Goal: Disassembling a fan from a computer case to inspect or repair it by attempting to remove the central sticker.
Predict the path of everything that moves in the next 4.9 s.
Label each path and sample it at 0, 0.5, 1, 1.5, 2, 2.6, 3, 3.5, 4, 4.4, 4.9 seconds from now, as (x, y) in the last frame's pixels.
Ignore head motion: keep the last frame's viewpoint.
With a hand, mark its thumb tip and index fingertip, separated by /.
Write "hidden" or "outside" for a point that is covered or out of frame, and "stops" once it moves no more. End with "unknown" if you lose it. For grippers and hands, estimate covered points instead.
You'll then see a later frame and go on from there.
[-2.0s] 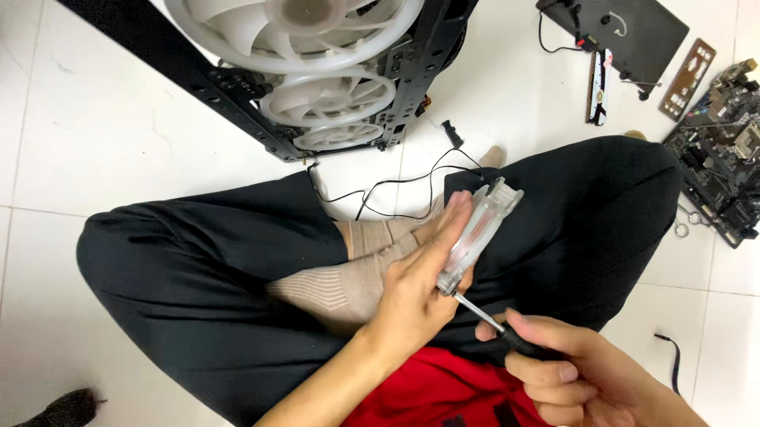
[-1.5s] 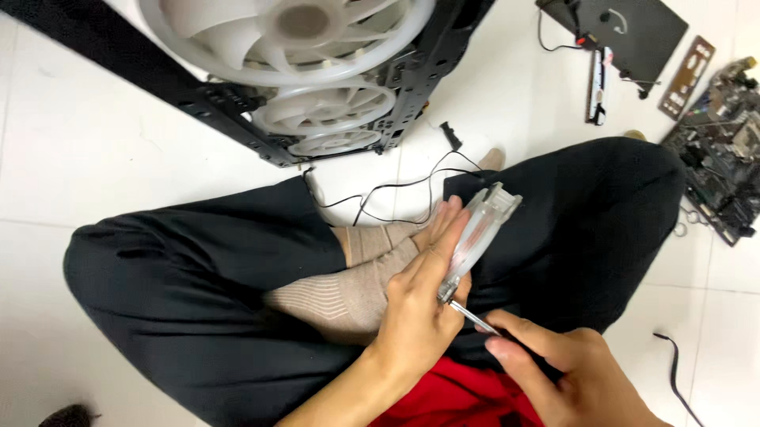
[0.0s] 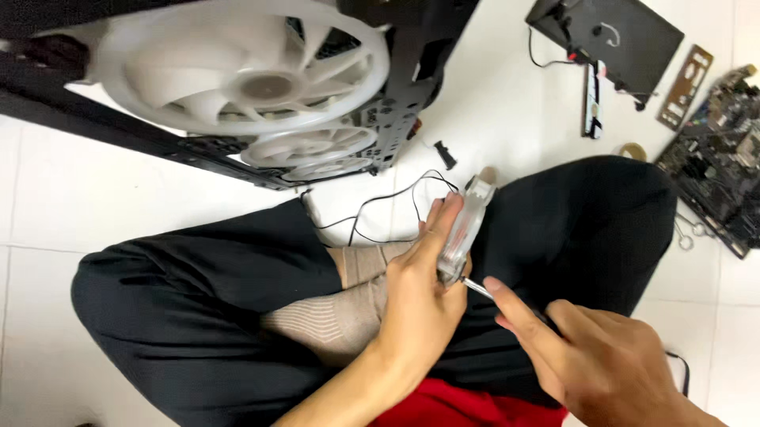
translucent case fan with RGB sticker: (465, 228) (452, 224) (451, 233) (456, 222) (391, 208) (386, 240) (388, 269) (355, 254) (354, 295) (341, 297) (346, 294)
black-handled screwdriver: (522, 311) (517, 291) (485, 325) (474, 321) (463, 282) (452, 301) (444, 280) (375, 295) (468, 173) (444, 159) (445, 157)
left hand: (447, 275)/(456, 201) (437, 267)/(438, 191) (430, 279)/(446, 207) (427, 271)/(450, 197) (385, 245)/(377, 170) (396, 242)/(374, 202) (380, 244)/(365, 212) (357, 283)/(340, 218) (326, 276)/(329, 232) (316, 285)/(338, 255) (325, 282)/(350, 252)
right hand: (507, 319)/(492, 286) (504, 312)/(485, 267) (492, 308)/(446, 303) (472, 320)/(442, 339) (463, 279)/(437, 251) (448, 330)/(433, 288) (436, 305)/(435, 267) (344, 297)/(347, 287) (461, 186)/(466, 173) (450, 167)/(452, 159) (441, 170)/(459, 160)

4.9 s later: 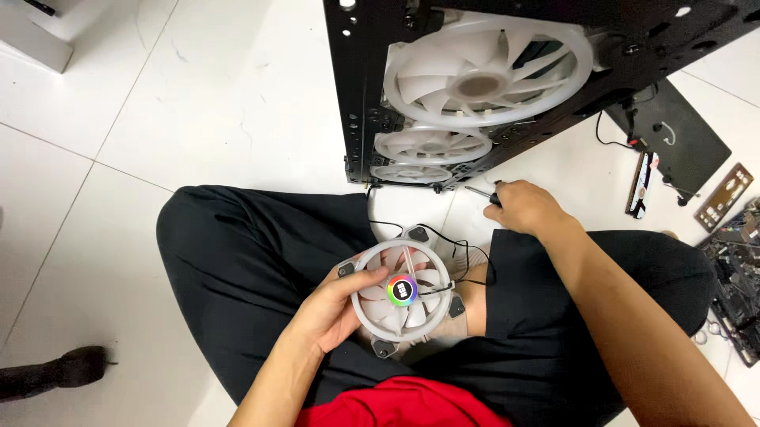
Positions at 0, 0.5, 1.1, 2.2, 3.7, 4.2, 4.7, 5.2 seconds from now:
translucent case fan with RGB sticker: (401, 289) (404, 295) (446, 283) (470, 289) (465, 282) (469, 286) (456, 279) (414, 287)
black-handled screwdriver: (496, 199) (508, 197) (536, 287) (540, 317) (542, 298) (544, 305) (547, 278) (527, 240)
left hand: (389, 272)/(411, 254) (381, 271)/(412, 255) (447, 321)/(452, 245) (493, 299)/(484, 254) (484, 290)/(475, 251) (489, 292)/(480, 251) (475, 279)/(466, 243) (397, 253)/(398, 222)
right hand: (490, 210)/(507, 206) (497, 211)/(507, 191) (540, 299)/(516, 279) (549, 318)/(506, 313) (524, 304)/(532, 297) (540, 287)/(503, 289) (556, 292)/(536, 262) (510, 241)/(510, 233)

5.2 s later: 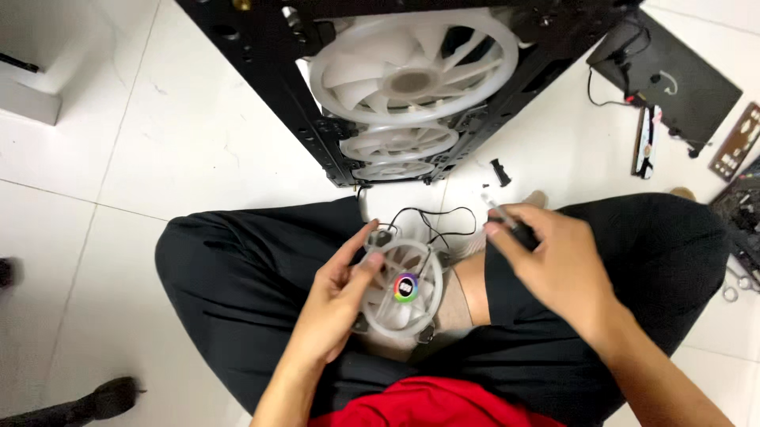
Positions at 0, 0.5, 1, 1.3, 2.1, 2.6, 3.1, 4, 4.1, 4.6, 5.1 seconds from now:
translucent case fan with RGB sticker: (401, 287) (388, 292) (409, 292) (411, 296) (404, 305) (408, 290) (413, 285) (409, 280) (408, 284) (407, 281) (410, 290)
black-handled screwdriver: (512, 224) (489, 271) (501, 276) (503, 276) (492, 270) (501, 260) (501, 248) (496, 253) (484, 261) (506, 240) (465, 248)
left hand: (379, 257)/(379, 223) (355, 285)/(371, 257) (408, 317)/(410, 279) (410, 327)/(407, 304) (396, 341)/(402, 289) (410, 340)/(393, 310) (407, 325)/(407, 286) (402, 314)/(402, 286) (397, 305)/(402, 281) (387, 305)/(390, 277) (386, 315)/(398, 275)
right hand: (494, 228)/(495, 218) (491, 286)/(475, 261) (501, 284)/(486, 272) (507, 282)/(490, 273) (487, 281)/(495, 280) (500, 273)/(482, 260) (497, 267)/(500, 243) (490, 266)/(500, 253) (496, 273)/(473, 257) (494, 251)/(501, 231) (444, 253)/(490, 267)

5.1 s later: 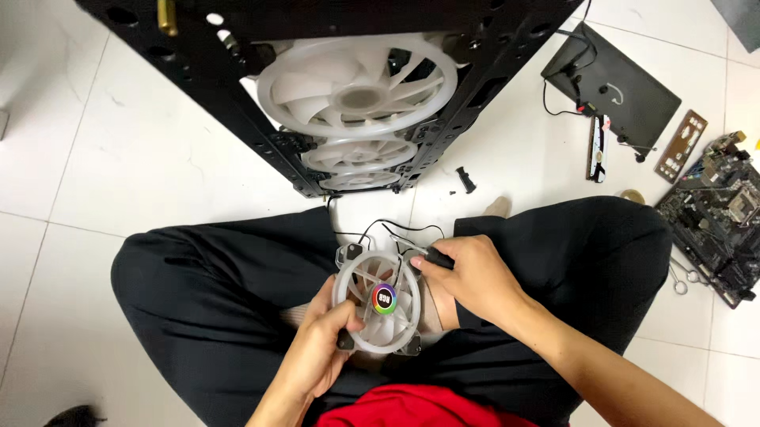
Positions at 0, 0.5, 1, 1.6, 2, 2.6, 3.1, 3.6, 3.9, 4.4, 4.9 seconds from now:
translucent case fan with RGB sticker: (380, 299) (354, 277) (331, 268) (359, 268) (362, 271) (372, 274) (365, 267) (366, 273) (375, 279) (369, 266) (393, 282)
black-handled screwdriver: (433, 255) (448, 202) (478, 221) (454, 298) (454, 300) (458, 299) (447, 287) (460, 277) (469, 271) (456, 275) (481, 297)
left hand: (357, 325)/(368, 284) (338, 308)/(343, 269) (323, 316)/(338, 270) (359, 294)/(352, 258) (364, 300)/(358, 270) (375, 306)/(382, 288) (371, 296)/(375, 274) (379, 307)/(373, 271) (391, 312)/(382, 266) (378, 285)/(381, 266) (397, 311)/(403, 281)
right hand: (413, 261)/(458, 272) (449, 214)/(446, 204) (466, 236)/(461, 209) (444, 304)/(431, 294) (450, 300)/(431, 299) (462, 288)/(431, 298) (447, 294)/(419, 277) (447, 263)/(440, 283) (459, 262)/(446, 289) (462, 292)/(439, 274) (472, 304)/(477, 314)

